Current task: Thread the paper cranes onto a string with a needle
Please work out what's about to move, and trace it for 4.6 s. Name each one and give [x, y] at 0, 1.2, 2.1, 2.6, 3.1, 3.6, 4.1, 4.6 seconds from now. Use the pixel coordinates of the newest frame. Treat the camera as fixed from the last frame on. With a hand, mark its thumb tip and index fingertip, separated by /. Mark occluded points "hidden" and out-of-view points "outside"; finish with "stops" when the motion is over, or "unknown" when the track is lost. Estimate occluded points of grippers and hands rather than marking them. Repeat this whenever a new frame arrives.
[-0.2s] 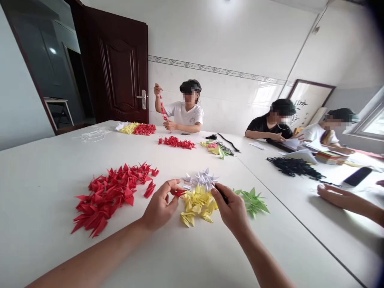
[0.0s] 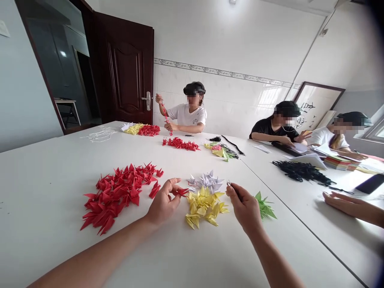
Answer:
black-handled needle tool: [235, 190] [226, 193] [213, 208] [217, 208] [221, 201] [220, 202] [214, 209] [208, 214]
red paper crane: [180, 191] [182, 205] stops
red paper crane: [155, 190] [154, 189] [181, 195] [174, 190] [149, 187] hidden hidden hidden
red paper crane: hidden hidden hidden hidden hidden [153, 183] [185, 194] [192, 205]
left hand: [179, 195]/[180, 181] [154, 196]/[160, 179] [184, 200]/[192, 175] [177, 195]/[184, 176] [147, 198]/[156, 184] [149, 189]/[152, 188] [184, 195]/[188, 189] [191, 208]/[198, 197]
right hand: [227, 188]/[225, 185] [221, 192]/[221, 191] [204, 205]/[202, 199] [208, 204]/[205, 196] [212, 199]/[210, 193] [212, 199]/[211, 194] [206, 207]/[201, 200] [203, 214]/[195, 206]

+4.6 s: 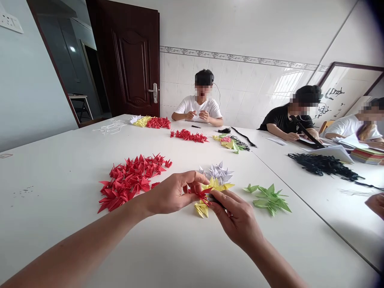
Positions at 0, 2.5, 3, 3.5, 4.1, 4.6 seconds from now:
black-handled needle tool: [218, 203] [228, 194] [227, 196] [223, 198] [221, 201] [219, 200]
red paper crane: hidden hidden [160, 164] [180, 166] [204, 191] [203, 190]
right hand: [213, 203]/[205, 195] [220, 192]/[216, 186] [218, 193]/[215, 187] [216, 195]/[211, 189] [214, 198]/[207, 191] [213, 198]/[207, 191]

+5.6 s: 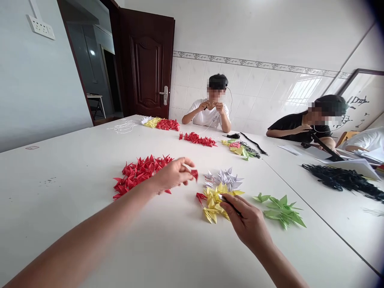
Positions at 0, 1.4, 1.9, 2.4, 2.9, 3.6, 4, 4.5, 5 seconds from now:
red paper crane: hidden [189, 169] [214, 197] [215, 203] [215, 204] [182, 171] [168, 167] [168, 162] hidden
left hand: [193, 178]/[195, 171] [186, 167]/[186, 170] [212, 194]/[214, 195] [212, 200]/[218, 198] [212, 201]/[218, 199] [181, 169]/[185, 170] [166, 165]/[169, 169] [164, 167]/[165, 172] [176, 169]/[177, 171]

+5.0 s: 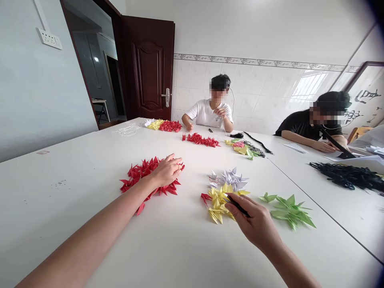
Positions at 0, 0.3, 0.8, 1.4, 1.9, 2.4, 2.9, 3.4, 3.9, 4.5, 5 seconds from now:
black-handled needle tool: [238, 206] [238, 206] [238, 206] [239, 205] [235, 208] [234, 207] [247, 201] [255, 197] [253, 196] [250, 196] [247, 199]
red paper crane: [182, 167] [181, 167] [196, 168] [225, 192] [226, 195] [220, 194] [176, 163] hidden hidden hidden hidden
left hand: [180, 170]/[181, 172] [181, 171]/[181, 175] [192, 171]/[196, 170] [213, 199]/[216, 207] [217, 203]/[217, 211] [212, 201]/[215, 206] [173, 164]/[177, 168] [179, 169]/[181, 171] [216, 199]/[221, 197] [211, 202]/[213, 204] [213, 204]/[214, 208]
right hand: [230, 204]/[224, 196] [230, 203]/[224, 196] [230, 204]/[224, 196] [233, 203]/[226, 197] [230, 204]/[222, 199] [230, 203]/[222, 199] [239, 196]/[233, 191] [245, 192]/[241, 188] [245, 191]/[241, 187] [242, 193]/[238, 190] [237, 195]/[234, 192]

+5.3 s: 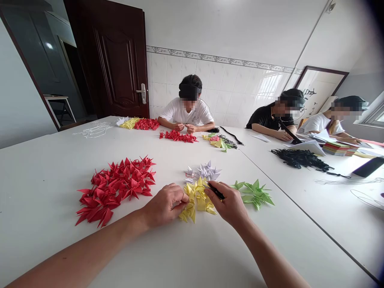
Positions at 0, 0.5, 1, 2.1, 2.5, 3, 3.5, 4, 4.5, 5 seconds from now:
black-handled needle tool: [216, 192] [217, 191] [215, 192] [213, 193] [214, 193] [211, 196] [204, 202] [202, 205] stops
left hand: [186, 203]/[190, 206] [185, 203]/[191, 204] [186, 206]/[192, 209] [186, 206]/[190, 208] [187, 205]/[189, 211] [182, 196]/[187, 190] [179, 191]/[184, 185] [181, 195]/[184, 181] [181, 199]/[187, 185] [182, 200]/[188, 188]
right hand: [207, 189]/[205, 187] [207, 189]/[205, 187] [206, 190]/[204, 187] [205, 191]/[202, 189] [205, 191]/[202, 188] [202, 194]/[199, 190] [197, 201]/[193, 199] [196, 203]/[192, 202] [195, 205]/[193, 213] [194, 205]/[194, 214]

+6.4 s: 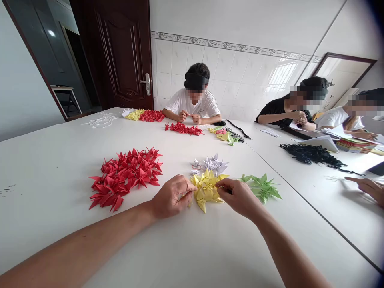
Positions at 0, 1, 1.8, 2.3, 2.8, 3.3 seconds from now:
black-handled needle tool: [224, 189] [218, 185] [213, 193] [214, 194] [214, 193] [236, 177]
left hand: [190, 194]/[197, 193] [195, 183]/[191, 182] [197, 189]/[192, 187] [198, 190]/[193, 188] [197, 189]/[192, 186] [190, 186]/[187, 184]
right hand: [220, 189]/[216, 191] [211, 183]/[207, 180] [206, 192]/[200, 190] [206, 192]/[200, 190] [209, 189]/[202, 189] [225, 175]/[227, 176]

